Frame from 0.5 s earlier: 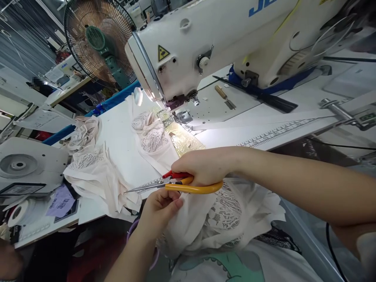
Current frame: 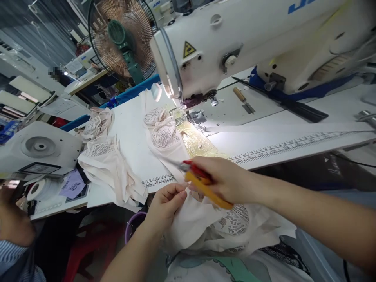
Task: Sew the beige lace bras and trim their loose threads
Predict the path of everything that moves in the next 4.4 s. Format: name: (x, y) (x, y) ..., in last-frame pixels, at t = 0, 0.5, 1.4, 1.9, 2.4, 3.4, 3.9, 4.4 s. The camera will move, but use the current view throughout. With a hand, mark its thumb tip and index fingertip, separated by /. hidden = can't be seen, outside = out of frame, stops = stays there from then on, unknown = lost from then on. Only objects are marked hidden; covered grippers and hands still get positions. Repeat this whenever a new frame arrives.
scissors with red and yellow handles: (197, 178) (217, 218) (247, 221) (236, 222) (227, 222) (239, 228) (252, 235) (267, 228)
beige lace bra: (188, 223) (181, 225) (223, 263) (212, 234) (208, 247) (187, 236) (193, 242) (217, 235)
left hand: (187, 193)/(186, 198) (180, 194)/(178, 204) (229, 255)/(214, 239) (190, 221)/(193, 223) (200, 225)/(198, 228) (155, 225)/(155, 232) (165, 214)/(167, 204) (196, 206)/(192, 177)
right hand: (192, 188)/(198, 181) (219, 246)/(229, 244) (231, 242)/(233, 240) unknown

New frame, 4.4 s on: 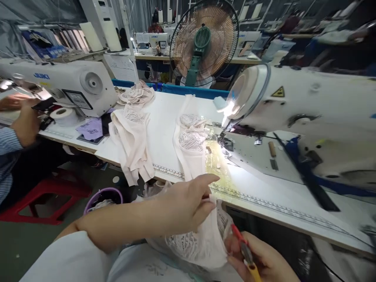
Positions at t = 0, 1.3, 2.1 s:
scissors with red and yellow handles: (248, 257) (262, 209) hidden
beige lace bra: (197, 239) (207, 236) (198, 231)
left hand: (210, 204)/(218, 181) (229, 209)/(208, 212) (219, 199)/(206, 203)
right hand: (228, 257)/(231, 255) (231, 203)/(240, 203) unknown

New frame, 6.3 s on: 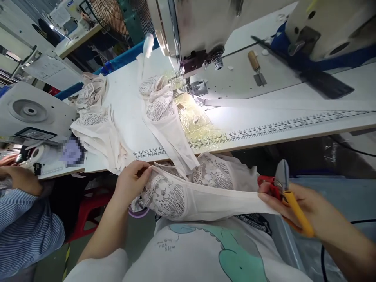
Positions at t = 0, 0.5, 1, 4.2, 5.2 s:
scissors with red and yellow handles: (285, 194) (286, 193) (264, 193) (268, 187) (267, 176)
beige lace bra: (185, 200) (195, 200) (197, 197) (179, 197) (189, 195)
left hand: (150, 170)/(150, 169) (188, 192)/(188, 189) (183, 187)/(188, 191) (145, 175)/(149, 172) (178, 188)/(178, 195)
right hand: (257, 194)/(264, 200) (259, 192)/(267, 198) (246, 196)/(250, 192) (242, 190)/(247, 193) (239, 184)/(243, 186)

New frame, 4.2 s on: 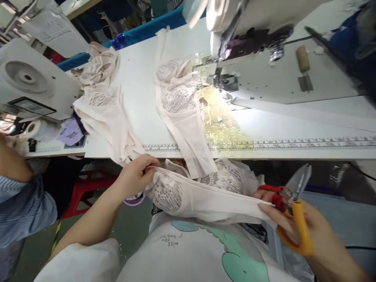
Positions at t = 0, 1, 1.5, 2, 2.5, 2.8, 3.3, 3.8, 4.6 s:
scissors with red and yellow handles: (293, 205) (295, 194) (282, 191) (289, 196) (309, 194) (312, 217) (287, 215) (282, 208) (300, 216)
beige lace bra: (188, 199) (201, 199) (218, 195) (246, 205) (251, 212) (244, 218) (232, 218) (229, 214) (225, 214)
left hand: (153, 170)/(157, 168) (189, 190)/(187, 197) (194, 179)/(192, 186) (252, 192)/(245, 197) (275, 194)/(256, 195) (268, 198)/(252, 198) (248, 189)/(243, 194) (247, 187)/(242, 189) (242, 180)/(242, 184)
right hand: (259, 202)/(264, 206) (260, 197)/(262, 198) (256, 191)/(261, 194) (262, 199)/(269, 198) (282, 205)/(278, 197) (298, 233)/(294, 205) (264, 227)/(300, 218) (265, 223)/(296, 217) (262, 204)/(279, 210)

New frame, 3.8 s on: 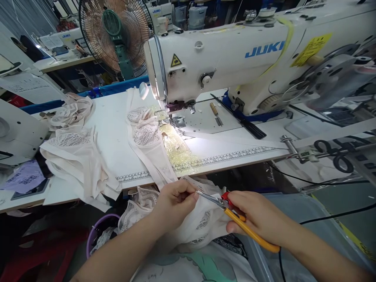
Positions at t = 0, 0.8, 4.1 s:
scissors with red and yellow handles: (229, 210) (232, 210) (189, 196)
beige lace bra: (146, 136) (146, 136) (155, 214)
right hand: (221, 226)/(239, 215) (211, 208)/(223, 211) (179, 194)/(188, 197)

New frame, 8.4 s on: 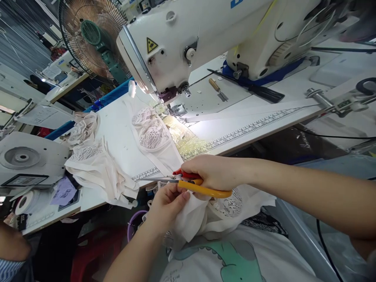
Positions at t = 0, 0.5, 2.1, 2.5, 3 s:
scissors with red and yellow handles: (183, 183) hidden hidden (274, 184) (269, 159)
beige lace bra: (187, 221) (185, 221) (209, 228) (210, 215) (194, 218)
left hand: (189, 194)/(190, 194) (182, 196)/(180, 203) (204, 224)/(198, 217) (192, 210)/(198, 207) (171, 206)/(174, 209)

